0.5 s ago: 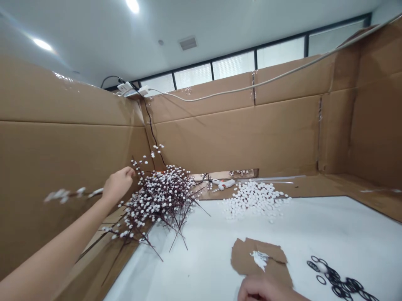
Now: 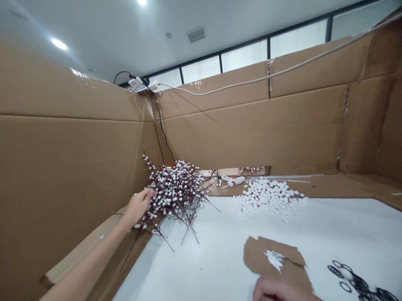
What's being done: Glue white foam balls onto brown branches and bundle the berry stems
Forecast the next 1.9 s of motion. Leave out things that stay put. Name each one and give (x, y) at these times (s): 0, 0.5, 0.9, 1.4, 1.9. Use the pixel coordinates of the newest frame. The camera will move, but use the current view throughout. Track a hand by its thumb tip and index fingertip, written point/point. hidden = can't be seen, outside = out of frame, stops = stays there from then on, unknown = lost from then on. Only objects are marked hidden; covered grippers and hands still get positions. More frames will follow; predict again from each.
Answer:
brown branch with a few white foam balls: hidden (250, 206) (231, 201) (264, 196) (267, 202)
brown stem with white berries: (106, 210) (111, 239) (111, 239) hidden hidden
left hand: (154, 192)/(155, 198) (222, 231)/(224, 240) (214, 228)/(215, 239) (248, 217)/(249, 229) (249, 220)/(251, 233)

